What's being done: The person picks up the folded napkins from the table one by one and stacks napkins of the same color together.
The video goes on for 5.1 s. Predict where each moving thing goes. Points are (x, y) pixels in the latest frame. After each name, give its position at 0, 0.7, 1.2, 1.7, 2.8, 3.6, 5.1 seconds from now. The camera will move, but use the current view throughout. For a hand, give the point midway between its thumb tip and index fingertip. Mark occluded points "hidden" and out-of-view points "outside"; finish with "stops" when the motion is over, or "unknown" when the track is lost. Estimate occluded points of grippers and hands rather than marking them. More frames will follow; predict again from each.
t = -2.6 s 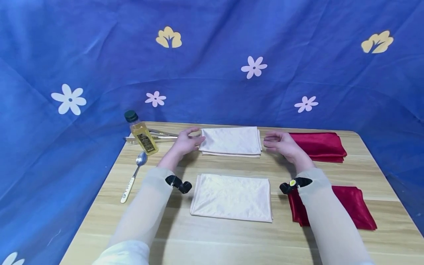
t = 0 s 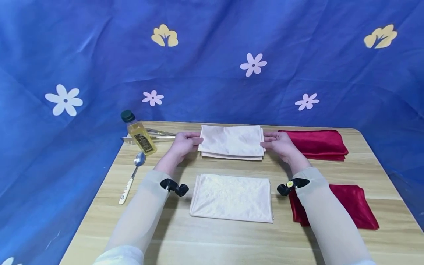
folded white satin napkin: (231, 141) (233, 141) (237, 145) (238, 152) (237, 170) (235, 179) (234, 192)
left hand: (191, 137) (189, 138) (189, 140) (188, 147) (185, 166) (184, 176) (184, 189)
right hand: (250, 139) (255, 138) (261, 142) (266, 149) (267, 168) (264, 177) (261, 190)

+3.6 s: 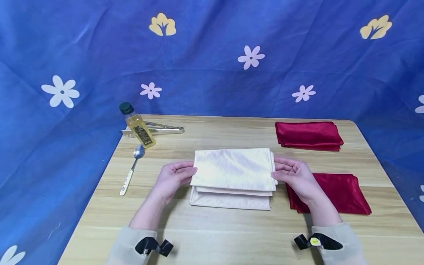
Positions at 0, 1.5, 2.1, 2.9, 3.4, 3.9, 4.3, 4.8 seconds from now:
folded white satin napkin: (234, 170) (233, 183) stops
left hand: (184, 168) (183, 181) (181, 181) (193, 165) (220, 152) (240, 143) (257, 135) (268, 132)
right hand: (262, 167) (259, 181) (264, 181) (308, 170) (337, 154) (346, 145) (341, 140) (332, 135)

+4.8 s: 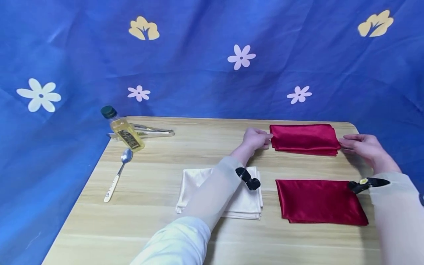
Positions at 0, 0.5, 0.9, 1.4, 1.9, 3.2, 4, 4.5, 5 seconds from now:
folded red satin napkin: (305, 139) (306, 141) (303, 142) (302, 141) (302, 141) (313, 150) (318, 170) (322, 183) (325, 194)
left hand: (261, 135) (269, 135) (266, 140) (263, 139) (262, 135) (266, 143) (265, 162) (268, 177) (272, 187)
right hand: (329, 139) (324, 143) (324, 144) (316, 146) (317, 139) (338, 149) (350, 168) (354, 182) (358, 192)

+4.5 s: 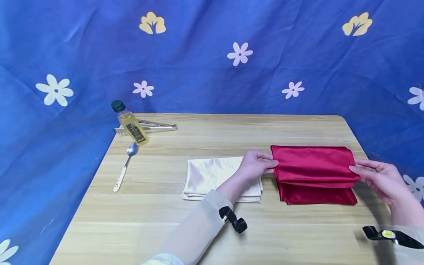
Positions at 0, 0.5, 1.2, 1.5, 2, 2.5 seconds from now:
folded red satin napkin: (315, 166) (318, 175) (317, 180) stops
left hand: (267, 163) (270, 172) (271, 178) stops
right hand: (343, 165) (347, 174) (344, 179) (341, 181) (338, 180) (337, 180)

